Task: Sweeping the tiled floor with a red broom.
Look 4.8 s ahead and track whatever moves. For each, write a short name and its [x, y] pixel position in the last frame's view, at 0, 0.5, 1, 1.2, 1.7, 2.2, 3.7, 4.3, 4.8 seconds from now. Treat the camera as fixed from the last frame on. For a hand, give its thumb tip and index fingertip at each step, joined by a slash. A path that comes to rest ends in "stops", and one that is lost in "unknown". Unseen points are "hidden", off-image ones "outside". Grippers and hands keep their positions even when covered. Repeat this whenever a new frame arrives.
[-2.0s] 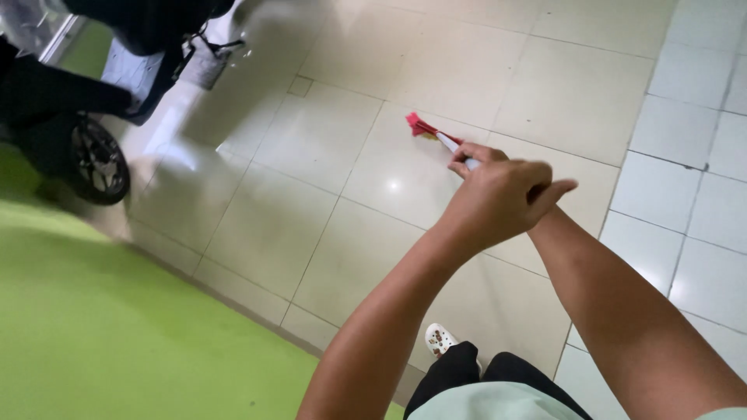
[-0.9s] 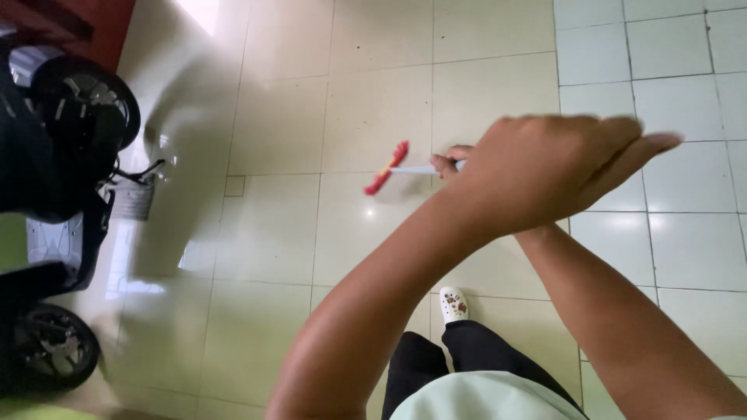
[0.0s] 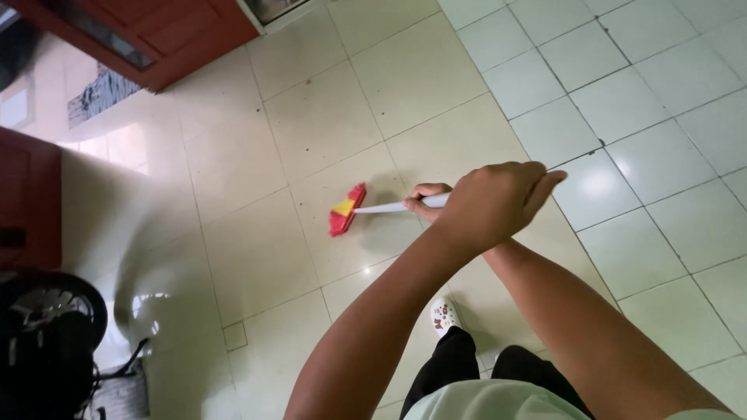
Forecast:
red broom with white handle: [351, 210] [602, 139] [388, 33] outside outside outside outside outside outside
left hand: [556, 177]/[526, 193] [510, 42]/[509, 79] outside outside outside outside outside outside outside
right hand: [407, 203]/[415, 208] [500, 152]/[507, 153] [418, 59]/[419, 68] outside [443, 26]/[448, 28] outside outside outside outside

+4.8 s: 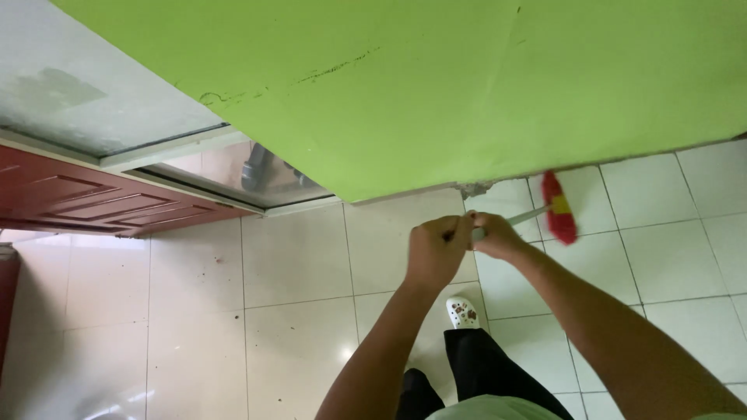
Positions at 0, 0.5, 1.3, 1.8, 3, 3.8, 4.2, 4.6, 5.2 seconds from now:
red broom with white handle: [554, 208] [358, 220] [236, 284] [263, 274] [83, 216] [148, 325] [350, 383] [135, 363] [149, 291]
left hand: [471, 216]/[466, 238] [551, 163]/[514, 194] [348, 225]/[340, 255] [157, 214]/[190, 259] outside/[47, 240] outside/[113, 413] outside [125, 351]/[147, 348] outside/[32, 294]
right hand: [461, 236]/[461, 232] [391, 219]/[389, 219] [285, 280]/[282, 272] [257, 253]/[252, 243] [122, 269]/[144, 257] [202, 382]/[197, 374] outside/[305, 415] [202, 362]/[212, 349] [118, 330]/[128, 336]

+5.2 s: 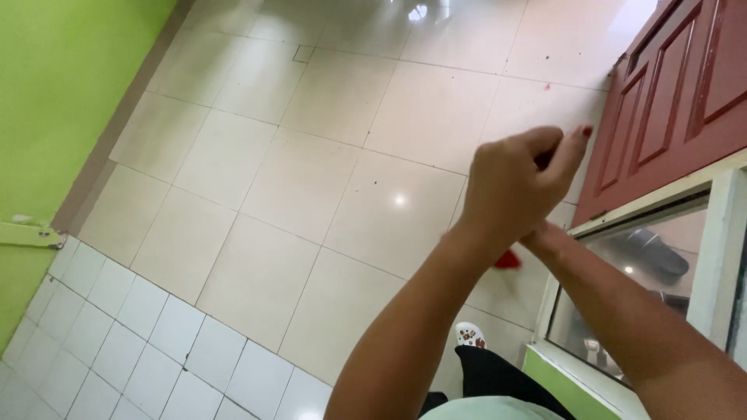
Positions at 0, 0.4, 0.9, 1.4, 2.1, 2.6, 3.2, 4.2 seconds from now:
red broom with white handle: [507, 259] [493, 164] outside [325, 124] [173, 194] [182, 53] [126, 47] [72, 31]
left hand: [580, 137]/[560, 175] [406, 209]/[408, 234] [193, 283]/[216, 315] [266, 126]/[285, 146] [173, 54]/[186, 80] [77, 53]/[103, 73] outside outside
right hand: [486, 180]/[475, 181] [422, 208]/[432, 210] [238, 364]/[248, 361] [319, 162]/[325, 166] [202, 174]/[223, 175] [197, 122]/[200, 120] [123, 59]/[135, 61] [75, 40]/[84, 38]

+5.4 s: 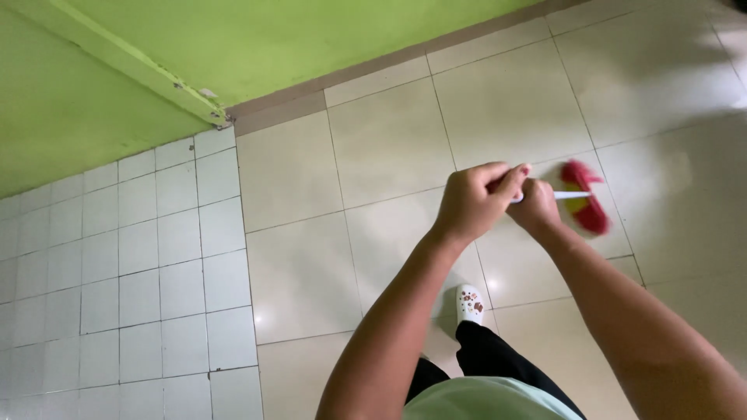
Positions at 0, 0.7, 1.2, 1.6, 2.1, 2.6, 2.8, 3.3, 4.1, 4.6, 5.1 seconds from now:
red broom with white handle: [584, 196] [307, 83] outside outside outside outside outside [559, 69] [385, 235] [605, 260] [571, 82]
left hand: [522, 169]/[513, 192] outside/[398, 13] outside outside outside outside outside [501, 13]/[499, 33] [524, 216]/[487, 221] [607, 163]/[576, 177] outside/[691, 124]
right hand: [500, 194]/[503, 192] [344, 73]/[357, 84] [336, 10]/[342, 3] outside outside outside outside [507, 84]/[507, 88] [447, 173]/[448, 196] [543, 199]/[550, 200] [601, 104]/[595, 128]

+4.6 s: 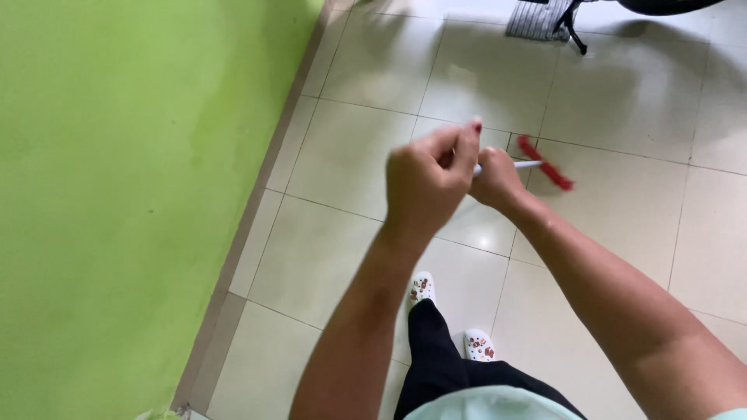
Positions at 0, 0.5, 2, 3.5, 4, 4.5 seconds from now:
red broom with white handle: [543, 163] [378, 110] outside outside outside outside
left hand: [477, 126]/[471, 151] [497, 21]/[472, 56] outside outside outside outside
right hand: [453, 176]/[456, 172] [405, 99]/[420, 112] outside outside outside outside

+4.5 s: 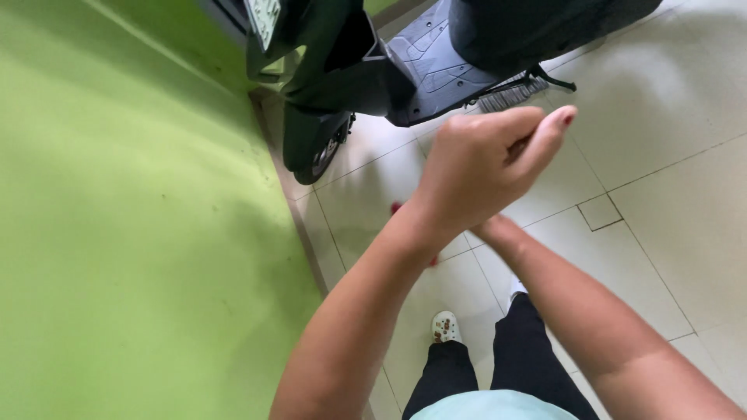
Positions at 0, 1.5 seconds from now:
red broom with white handle: [398, 210] outside
left hand: [560, 126]/[526, 155] outside
right hand: [434, 185]/[428, 167] [675, 21]/[677, 20]

